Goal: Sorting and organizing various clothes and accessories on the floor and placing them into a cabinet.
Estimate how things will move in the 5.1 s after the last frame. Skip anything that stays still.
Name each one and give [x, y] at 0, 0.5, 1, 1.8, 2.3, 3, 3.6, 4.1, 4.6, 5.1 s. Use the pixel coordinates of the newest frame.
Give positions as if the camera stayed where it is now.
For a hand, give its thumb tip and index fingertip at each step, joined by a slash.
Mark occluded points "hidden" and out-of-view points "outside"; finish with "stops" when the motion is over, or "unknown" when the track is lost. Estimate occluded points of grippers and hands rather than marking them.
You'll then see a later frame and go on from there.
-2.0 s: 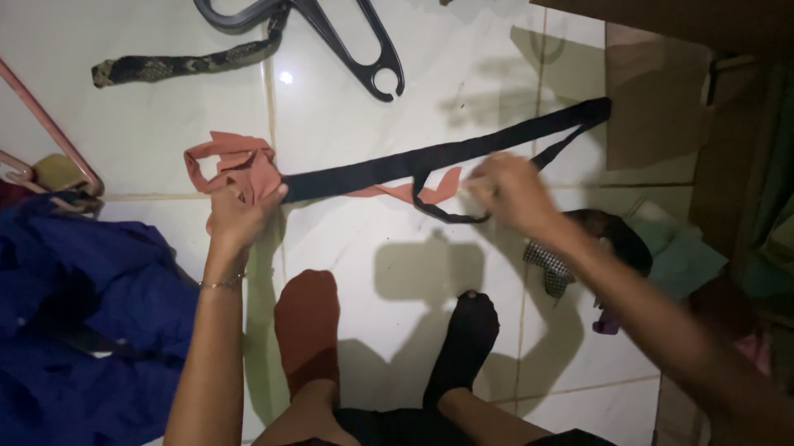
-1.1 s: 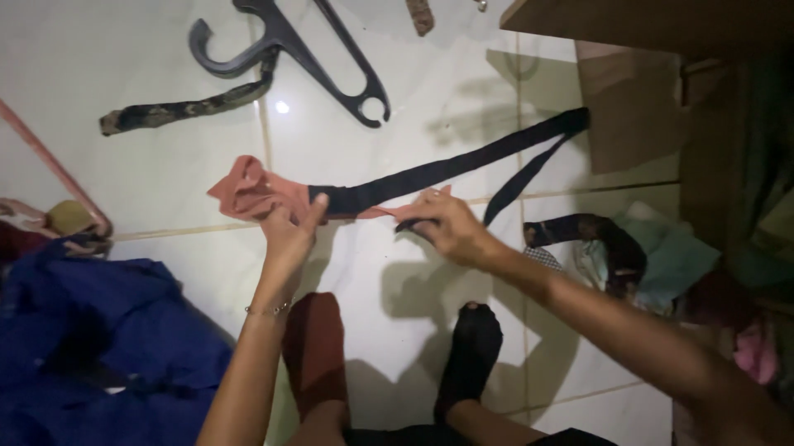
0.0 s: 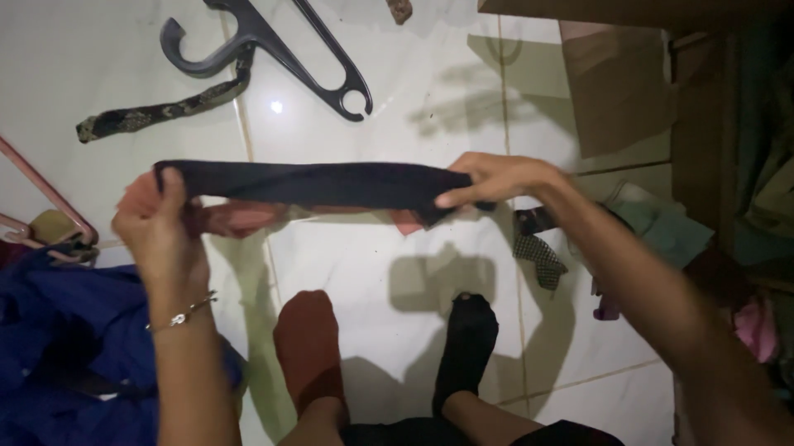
black fabric sash: [341, 185] [324, 167] [339, 162] [381, 165] [529, 94] [523, 130] [482, 184] stops
salmon fabric sash: [223, 218] [216, 223] [219, 223] [220, 211] [230, 229] [39, 229] [231, 166] [254, 120] [294, 134] [290, 142]
tan lace strap: [398, 10] [398, 10] [398, 10] [398, 10] [398, 10] [398, 10] [398, 10] outside outside [403, 117]
left hand: [177, 171]/[179, 183] [113, 186]/[118, 194] [152, 189]/[139, 198] [186, 189]/[193, 176] [218, 206]/[233, 201] outside [257, 173]/[276, 177] [303, 136]/[323, 153] [351, 126]/[364, 134] [375, 148]/[383, 165]
right hand: [440, 210]/[441, 212] [532, 162]/[518, 142] [542, 139]/[534, 132] [453, 173]/[449, 150] [589, 53]/[586, 45] [542, 203]/[543, 186] outside outside [477, 72]/[469, 64] [447, 376]/[435, 373]

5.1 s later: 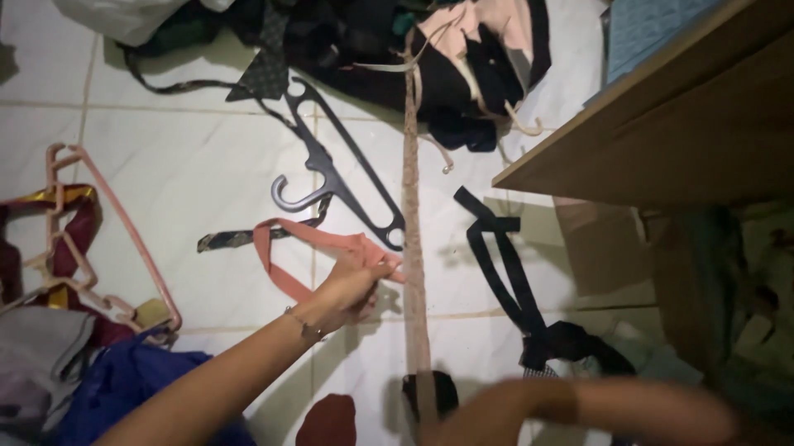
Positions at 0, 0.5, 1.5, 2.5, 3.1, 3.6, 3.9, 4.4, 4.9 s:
black fabric sash: [502, 266] [502, 266] [502, 266] [502, 266] [502, 266] [502, 266] [502, 266] [502, 266] [485, 232]
salmon fabric sash: [335, 245] [341, 250] [332, 293] [274, 242] [280, 241] [281, 238] [290, 242] [299, 243] [298, 241]
tan lace strap: [413, 235] [403, 249] [437, 250] [413, 183] [405, 190] [403, 165] [402, 203] [543, 302] [521, 276]
left hand: [393, 256]/[397, 270] [408, 266]/[390, 282] [328, 259]/[334, 275] [280, 251]/[272, 237] [279, 251]/[277, 241] [281, 266]/[260, 241] [283, 260]/[268, 234] [309, 250]/[288, 223] [302, 250]/[279, 230]
right hand: outside [424, 373]/[412, 354] [463, 355]/[448, 366] [405, 121]/[428, 115] [402, 180]/[407, 161] [394, 116]/[393, 125] [426, 241]/[423, 227] [587, 296]/[590, 297] [478, 280]/[488, 266]

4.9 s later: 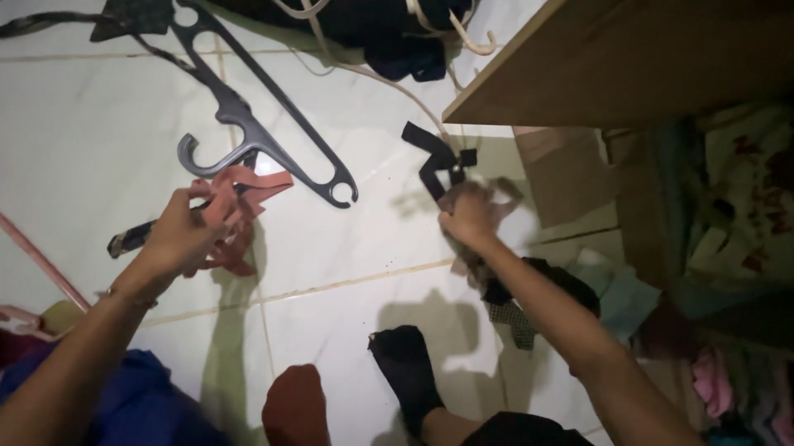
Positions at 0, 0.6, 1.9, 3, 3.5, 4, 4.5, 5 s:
black fabric sash: [440, 167] [540, 184] [595, 127] [469, 155] stops
salmon fabric sash: [233, 204] [230, 212] [223, 240] [243, 219] [257, 229] [245, 234] [229, 227] [215, 236]
tan lace strap: [484, 211] hidden hidden [511, 202] stops
black plastic hanger: [254, 111] [254, 111] [254, 111] [254, 111] [254, 111] [254, 111] [254, 111] [235, 87]
thin white belt: [301, 10] [301, 10] [301, 10] [330, 118] [345, 197] [337, 175] [436, 192] [512, 205]
left hand: [239, 215]/[209, 194] [235, 224]/[211, 196] [269, 244]/[264, 250] [234, 211]/[260, 227] [321, 254]/[331, 259] [247, 223]/[265, 223] [198, 185]/[175, 161] [196, 232]/[180, 209]
right hand: [441, 221]/[451, 204] [626, 197]/[635, 152] [647, 140]/[646, 132] [320, 193]/[316, 189] [314, 288]/[296, 246] [414, 183]/[405, 187] unknown

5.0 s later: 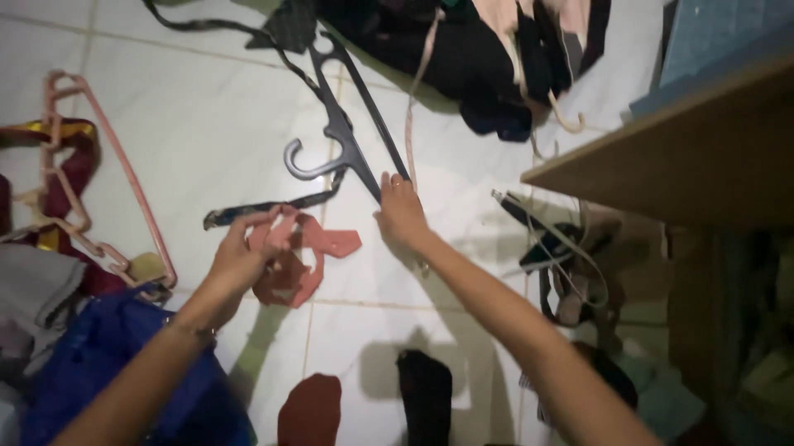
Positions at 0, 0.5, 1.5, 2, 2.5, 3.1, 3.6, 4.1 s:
salmon fabric sash: [295, 251] [324, 272] [413, 260] [376, 271] [319, 228] [284, 217] [329, 254] [334, 268]
black plastic hanger: [354, 130] [490, 147] hidden outside hidden hidden hidden hidden
clear plastic belt: hidden hidden hidden hidden [444, 70] [396, 148] [318, 316] [372, 304]
left hand: [282, 245]/[272, 220] [312, 251]/[307, 231] [420, 198]/[420, 175] [334, 235]/[337, 208] [265, 216]/[262, 191] [262, 244]/[279, 233] [335, 282]/[348, 285] [328, 330]/[344, 311]
right hand: [382, 210]/[386, 179] [455, 234]/[451, 221] outside outside [438, 123]/[434, 85] [383, 173]/[378, 162] [309, 349]/[308, 329] [415, 169]/[408, 155]

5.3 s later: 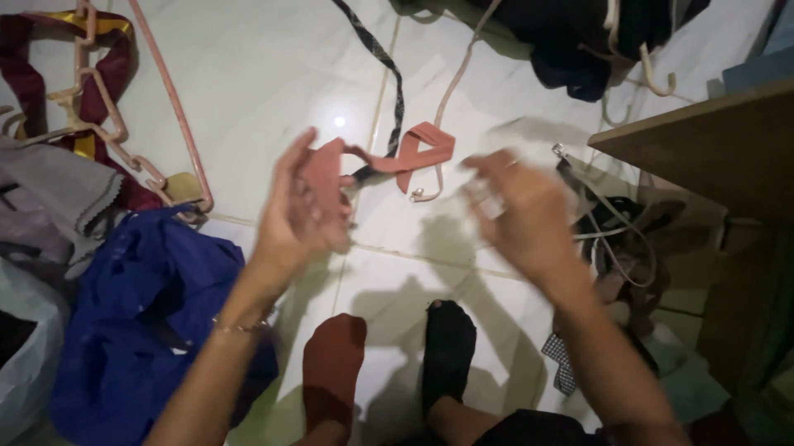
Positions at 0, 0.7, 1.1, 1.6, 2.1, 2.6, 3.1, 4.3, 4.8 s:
salmon fabric sash: [333, 173] [283, 254] [135, 257] [206, 220] [278, 198] [265, 216] [290, 227] [180, 278] [180, 278]
dark patterned sash: [395, 81] [383, 88] [362, 113] [414, 226] [463, 206] [469, 198] [350, 139] [309, 212] [311, 212]
clear plastic belt: [325, 217] [285, 276] [148, 288] [254, 245] [297, 247] [289, 243] [317, 139] [290, 147] [290, 147]
left hand: [347, 230]/[314, 140] [259, 278]/[263, 244] [10, 273]/[5, 263] [169, 212]/[168, 202] [277, 217]/[278, 212] [268, 203]/[254, 178] [295, 168]/[264, 155] [348, 364]/[353, 359] [351, 356]/[354, 360]
right hand: [475, 184]/[470, 165] [371, 113]/[370, 98] [400, 152]/[400, 145] [460, 338]/[434, 350] [440, 166]/[449, 137] [457, 152]/[454, 150] [412, 106]/[384, 111] [384, 201]/[376, 205] [385, 201]/[380, 201]

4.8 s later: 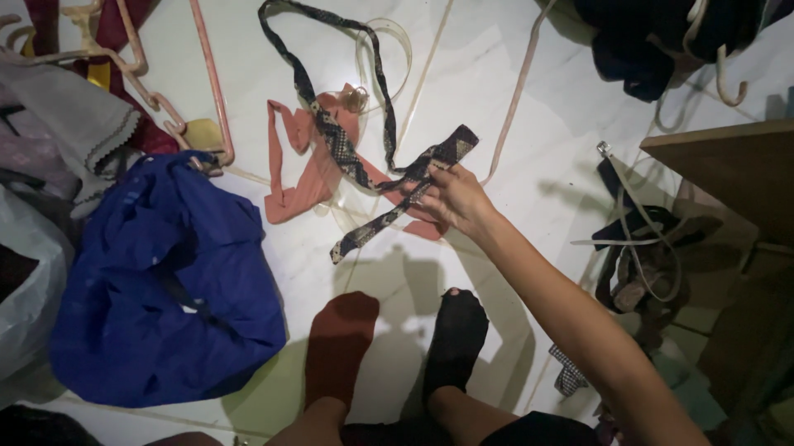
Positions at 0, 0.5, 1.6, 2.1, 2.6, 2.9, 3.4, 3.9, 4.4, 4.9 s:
dark patterned sash: [360, 161] [359, 157] [361, 133] [354, 130] [360, 125] [364, 124] [366, 122] [368, 119] [359, 131] [372, 125]
left hand: [371, 306]/[372, 310] [367, 312]/[369, 313] [310, 189]/[324, 181] [314, 181]/[316, 177] [333, 184]/[331, 173] [353, 194]/[349, 188] [354, 188]/[349, 186] [363, 195]/[352, 198] [323, 205]/[315, 204] [281, 170]/[268, 159]
right hand: [433, 167]/[427, 167] [434, 167]/[427, 166] [429, 154]/[418, 155] [390, 203]/[390, 196] [395, 161]/[391, 165] [369, 182]/[373, 186] [388, 159]/[384, 165] [377, 182]/[373, 188] [485, 94]/[485, 99] [489, 166]/[503, 166]

